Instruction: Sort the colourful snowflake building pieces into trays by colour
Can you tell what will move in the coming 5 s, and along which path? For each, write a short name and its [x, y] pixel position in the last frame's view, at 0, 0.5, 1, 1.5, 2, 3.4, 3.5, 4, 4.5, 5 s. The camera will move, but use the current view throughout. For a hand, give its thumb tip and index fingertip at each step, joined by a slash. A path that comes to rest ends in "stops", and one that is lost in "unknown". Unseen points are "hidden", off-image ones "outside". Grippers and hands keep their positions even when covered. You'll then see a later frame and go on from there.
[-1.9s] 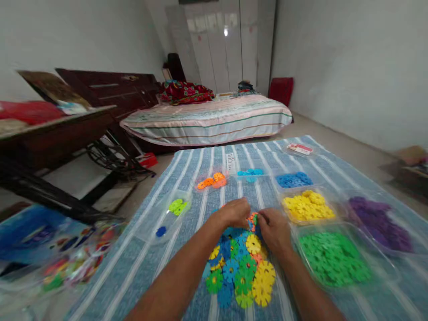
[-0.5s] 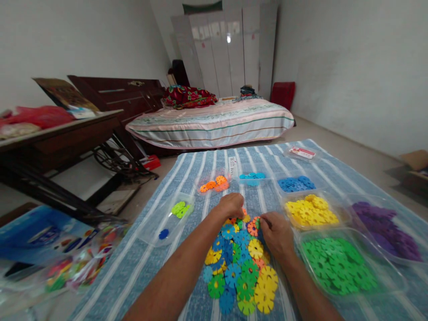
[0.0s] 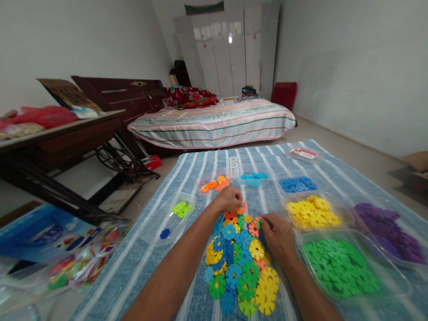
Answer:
orange snowflake piece: [230, 215] [230, 215] [230, 215] [230, 215] [230, 215] [228, 220] [228, 220] [220, 188] hidden hidden
left hand: [240, 204]/[240, 204] [225, 202]/[224, 205] [225, 209]/[226, 212] [210, 218]/[215, 219] [208, 232]/[211, 224] [208, 230]/[211, 221] [209, 230]/[211, 222] [208, 231]/[212, 226] stops
right hand: [264, 220]/[261, 223] [264, 220]/[261, 222] [266, 219]/[262, 222] [270, 221]/[267, 214] [269, 227]/[268, 221] [227, 215]/[233, 219] [228, 211]/[233, 217] [222, 187]/[225, 191] [239, 224]/[234, 221] [236, 209]/[239, 212]

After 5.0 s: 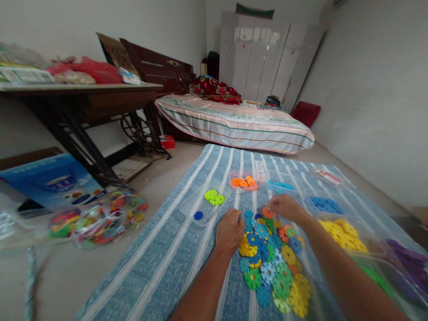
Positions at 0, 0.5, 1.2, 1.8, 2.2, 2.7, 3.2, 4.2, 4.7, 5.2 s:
yellow snowflake piece: [278, 223] [278, 223] [312, 230] [349, 237] hidden hidden hidden hidden hidden hidden
green snowflake piece: hidden hidden hidden [293, 230] [293, 230] [290, 228] [331, 241] hidden hidden hidden
orange snowflake piece: hidden hidden hidden hidden hidden hidden [290, 232] [285, 231] [270, 203] hidden
right hand: [269, 207]/[271, 211] [263, 191]/[264, 196] [271, 220]/[269, 218] [335, 233]/[335, 239] [312, 236]/[311, 238] [288, 230]/[293, 233] [327, 246]/[328, 234] [289, 231]/[286, 233] [274, 199]/[274, 201] [280, 216]/[280, 217]

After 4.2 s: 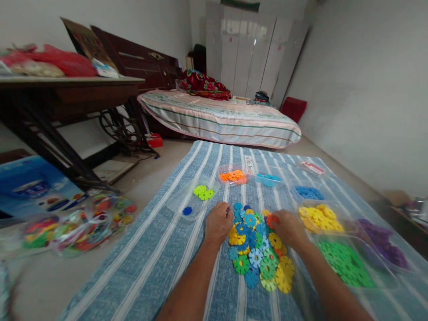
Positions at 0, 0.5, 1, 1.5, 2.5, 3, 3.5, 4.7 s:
orange snowflake piece: [272, 220] [257, 195] hidden hidden hidden hidden hidden hidden
right hand: [275, 220]/[273, 222] [260, 191]/[260, 193] [267, 207]/[267, 207] [267, 209]/[270, 215] [287, 235]/[289, 234] [306, 201]/[306, 207] [280, 224]/[284, 228] [280, 210]/[276, 213]

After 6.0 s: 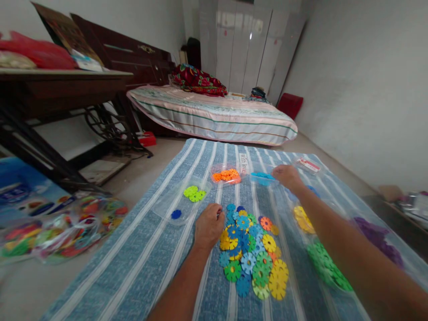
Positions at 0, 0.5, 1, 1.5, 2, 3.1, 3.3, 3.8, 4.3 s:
orange snowflake piece: [265, 223] [265, 223] [266, 223] [241, 168] hidden hidden hidden hidden hidden
yellow snowflake piece: [269, 243] [269, 243] [269, 243] [269, 243] [269, 243] [270, 242] [271, 241] [278, 235] hidden
right hand: [273, 173]/[273, 173] [269, 200]/[269, 200] [272, 223]/[270, 222] [251, 168]/[250, 173] [273, 224]/[270, 221] [271, 246]/[271, 242] [274, 244]/[272, 240] [279, 234]/[281, 240] [313, 208]/[312, 215]

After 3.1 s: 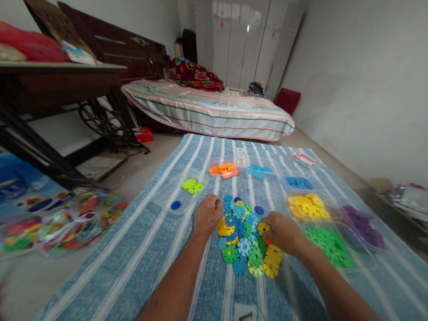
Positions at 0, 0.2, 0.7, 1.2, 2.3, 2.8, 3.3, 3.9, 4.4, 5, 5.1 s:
yellow snowflake piece: [264, 229] [265, 228] [271, 222] hidden hidden hidden hidden hidden hidden hidden hidden
yellow snowflake piece: hidden hidden [266, 228] [266, 228] [277, 216] hidden hidden hidden hidden hidden hidden
dark blue snowflake piece: [259, 210] [259, 210] [259, 210] [259, 210] [259, 210] [259, 210] [259, 209] [184, 195] [183, 204] stops
right hand: [265, 233]/[265, 230] [267, 231]/[266, 228] [272, 222]/[274, 227] [304, 197]/[303, 204] [280, 211]/[283, 217] [275, 217]/[272, 215] [261, 212]/[260, 211] [185, 200]/[187, 199] [208, 194]/[207, 197] [264, 212]/[262, 217] [265, 212]/[262, 217]

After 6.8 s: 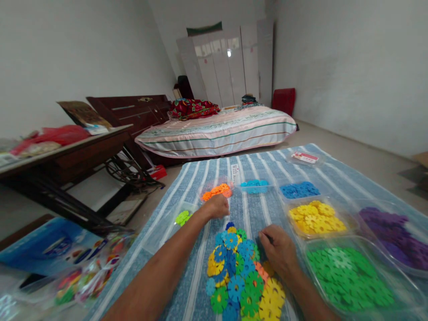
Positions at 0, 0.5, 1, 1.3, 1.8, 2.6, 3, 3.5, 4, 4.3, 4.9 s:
dark blue snowflake piece: [230, 226] [230, 226] [231, 229] [227, 224] [174, 224] hidden hidden hidden hidden hidden hidden
light blue snowflake piece: hidden hidden hidden hidden [222, 241] [222, 241] [233, 215] [244, 187] hidden hidden hidden
light blue snowflake piece: hidden hidden hidden hidden hidden hidden hidden [222, 239] [222, 239] [224, 238] [219, 226]
left hand: [228, 212]/[227, 214] [227, 231]/[228, 229] [228, 237]/[228, 230] [228, 229]/[224, 224] [176, 225]/[176, 222] [195, 229]/[195, 230] [235, 248]/[234, 240] [241, 189]/[238, 191] [217, 239]/[220, 236] [220, 246]/[220, 238] [221, 230]/[216, 229]

